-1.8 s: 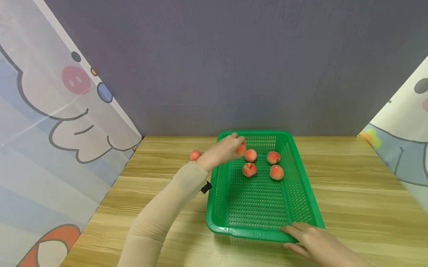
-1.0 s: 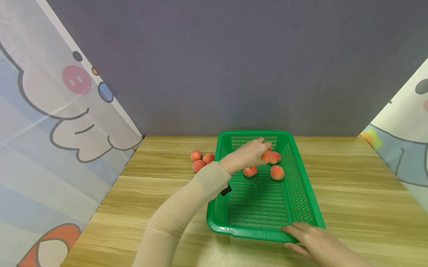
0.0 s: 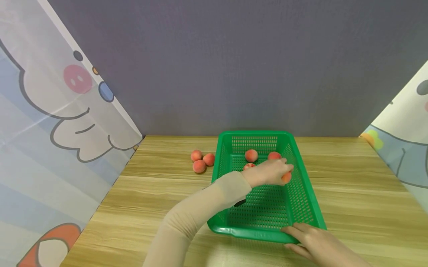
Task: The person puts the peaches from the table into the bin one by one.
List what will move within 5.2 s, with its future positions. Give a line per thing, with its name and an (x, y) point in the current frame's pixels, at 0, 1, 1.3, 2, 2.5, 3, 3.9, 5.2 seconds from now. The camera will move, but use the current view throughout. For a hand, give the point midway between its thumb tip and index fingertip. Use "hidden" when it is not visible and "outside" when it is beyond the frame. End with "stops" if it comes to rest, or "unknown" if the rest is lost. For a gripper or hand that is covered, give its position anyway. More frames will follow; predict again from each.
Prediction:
orange-yellow peach: (286, 177) (285, 187) (285, 188) (285, 190) (285, 191) (282, 192) (272, 186) (272, 186)
left hand: (290, 180) (291, 191) (290, 193) (290, 195) (289, 196) (290, 196) (283, 180) (234, 158)

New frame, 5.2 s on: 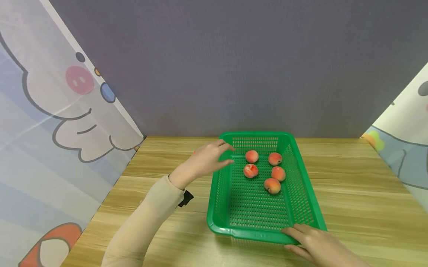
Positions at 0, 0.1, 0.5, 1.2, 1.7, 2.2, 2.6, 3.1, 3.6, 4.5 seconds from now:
left hand: (234, 158) (228, 156) (213, 152) (204, 157) (202, 161) (201, 164) (202, 165) (202, 166) (202, 169) (202, 172)

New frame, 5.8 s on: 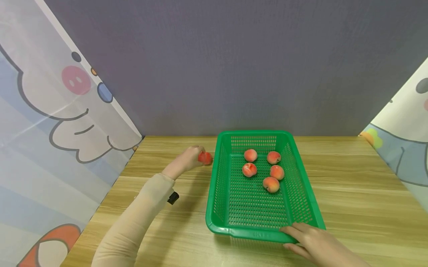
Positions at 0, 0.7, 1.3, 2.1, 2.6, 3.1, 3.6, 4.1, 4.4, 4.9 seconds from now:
red peach: (201, 156) (205, 152) (213, 149) (232, 149) (246, 152) (259, 159) (269, 168) (278, 176) (281, 183) (284, 194)
left hand: (202, 161) (207, 154) (214, 151) (235, 150) (249, 155) (262, 161) (276, 169) (280, 179) (284, 187) (288, 198)

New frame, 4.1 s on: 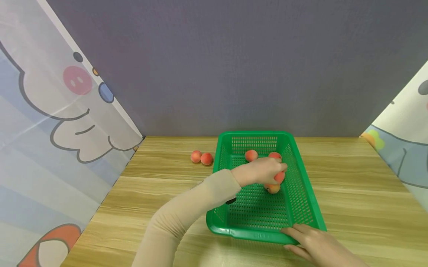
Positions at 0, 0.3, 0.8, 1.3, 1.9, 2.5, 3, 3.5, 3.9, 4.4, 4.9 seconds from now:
red peach: (279, 177) (282, 184) (285, 195) (286, 203) (286, 209) (286, 211) (285, 211) (284, 211) (282, 210) (279, 208) (279, 208)
left hand: (281, 180) (285, 188) (289, 199) (291, 209) (294, 214) (294, 217) (294, 217) (293, 218) (291, 217) (290, 211) (288, 200)

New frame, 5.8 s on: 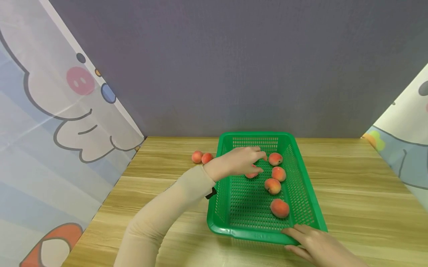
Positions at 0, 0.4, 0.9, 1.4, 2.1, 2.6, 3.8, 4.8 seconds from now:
left hand: (266, 170) (250, 157) (227, 144) (210, 143) (200, 150) (199, 155) (199, 157) (195, 158)

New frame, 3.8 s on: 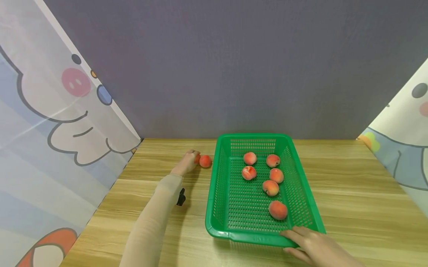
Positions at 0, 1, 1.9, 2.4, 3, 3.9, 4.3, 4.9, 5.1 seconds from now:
pinkish peach: (196, 159) (193, 160) (194, 157) (199, 155) (205, 152) (218, 151) (229, 152) (243, 155) (246, 158)
left hand: (196, 159) (193, 160) (193, 158) (199, 156) (205, 154) (219, 154) (231, 155) (244, 158) (248, 160)

